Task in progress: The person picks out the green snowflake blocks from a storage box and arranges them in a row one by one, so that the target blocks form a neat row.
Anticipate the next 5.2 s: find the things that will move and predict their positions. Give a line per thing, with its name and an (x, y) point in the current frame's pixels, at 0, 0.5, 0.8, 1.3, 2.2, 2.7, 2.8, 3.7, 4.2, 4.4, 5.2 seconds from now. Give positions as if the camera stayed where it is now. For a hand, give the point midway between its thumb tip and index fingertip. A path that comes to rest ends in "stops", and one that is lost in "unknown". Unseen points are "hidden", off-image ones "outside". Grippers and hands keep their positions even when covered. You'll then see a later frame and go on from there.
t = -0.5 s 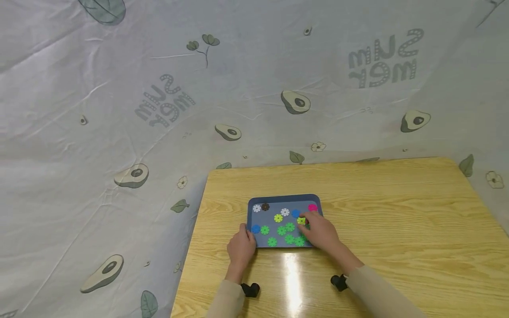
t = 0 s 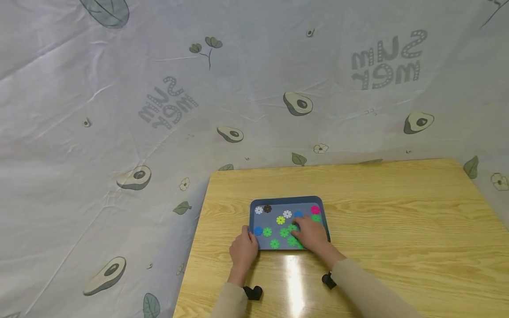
green snowflake block: (293, 229) (293, 229) (294, 219) (323, 194) (330, 205) stops
green snowflake block: (284, 233) (284, 233) (284, 233) (284, 233) (284, 233) (284, 233) (284, 233) (284, 233) (284, 234) (283, 233) (300, 208)
right hand: (296, 229) (297, 229) (298, 218) (328, 193) (336, 202) (326, 198) (320, 199) (288, 234) (287, 235) (287, 234) (304, 208)

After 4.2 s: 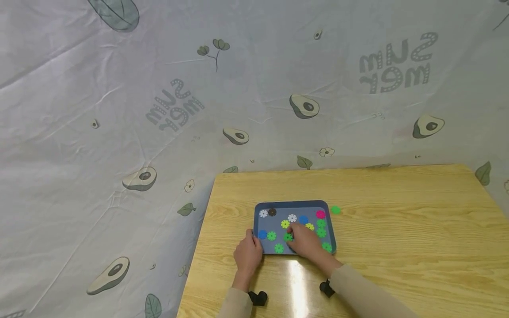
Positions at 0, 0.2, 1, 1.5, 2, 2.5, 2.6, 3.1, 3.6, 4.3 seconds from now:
green snowflake block: (289, 238) (288, 237) (305, 211) (323, 203) (341, 202) (346, 208) stops
right hand: (292, 239) (292, 238) (309, 211) (327, 202) (346, 199) (351, 206) (351, 206) (351, 206) (348, 205) (305, 213)

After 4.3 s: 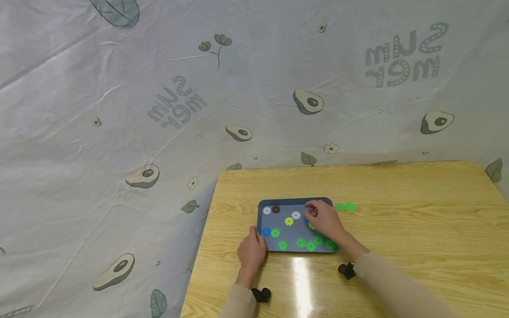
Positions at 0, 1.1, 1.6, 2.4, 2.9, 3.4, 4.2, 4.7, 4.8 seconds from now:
green snowflake block: (275, 233) (275, 233) (275, 233) (274, 233) (279, 226) (294, 215) (337, 198) (359, 202) (359, 204)
right hand: (309, 210) (279, 231) (280, 233) (279, 233) (284, 225) (298, 213) (344, 195) (365, 199) (366, 200)

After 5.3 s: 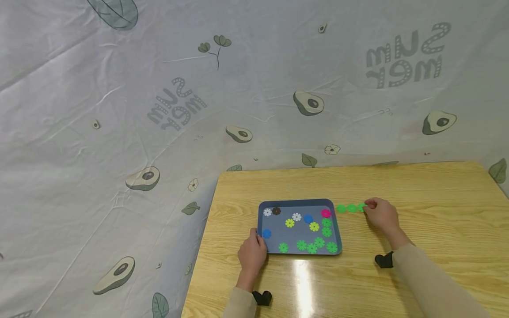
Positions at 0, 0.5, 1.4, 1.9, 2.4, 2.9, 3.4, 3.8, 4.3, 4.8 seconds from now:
green snowflake block: (283, 247) (283, 247) (283, 247) (283, 247) (283, 247) (283, 247) (283, 248) (283, 248) (286, 233) (301, 219)
right hand: (369, 206) (369, 207) (333, 206) (300, 225) (286, 245) (287, 248) (288, 247) (288, 246) (290, 231) (305, 217)

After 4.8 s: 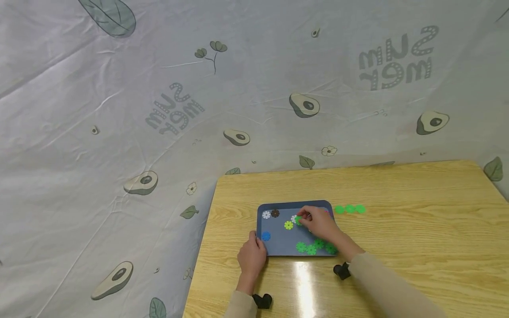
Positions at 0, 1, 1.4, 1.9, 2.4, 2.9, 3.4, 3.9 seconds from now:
green snowflake block: (299, 221) (359, 201) (370, 205) stops
right hand: (303, 219) (363, 198) (375, 202) (376, 207) (375, 207) (371, 205) (347, 206) (323, 218)

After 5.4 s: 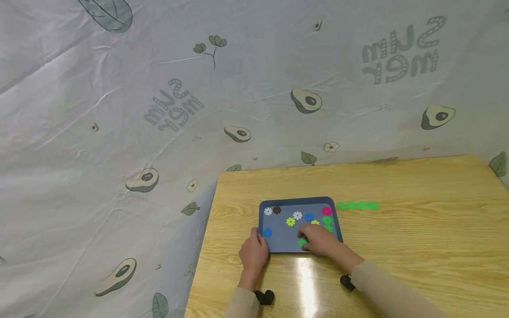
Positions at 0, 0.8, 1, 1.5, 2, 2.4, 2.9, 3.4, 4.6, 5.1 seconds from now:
green snowflake block: (302, 243) (302, 243) (302, 243) (308, 228) (326, 214) (347, 203) (378, 200) (386, 203) (382, 206) hidden
right hand: (305, 243) (306, 244) (306, 243) (311, 229) (329, 213) (351, 201) (382, 196) (391, 201) (388, 202) (368, 204)

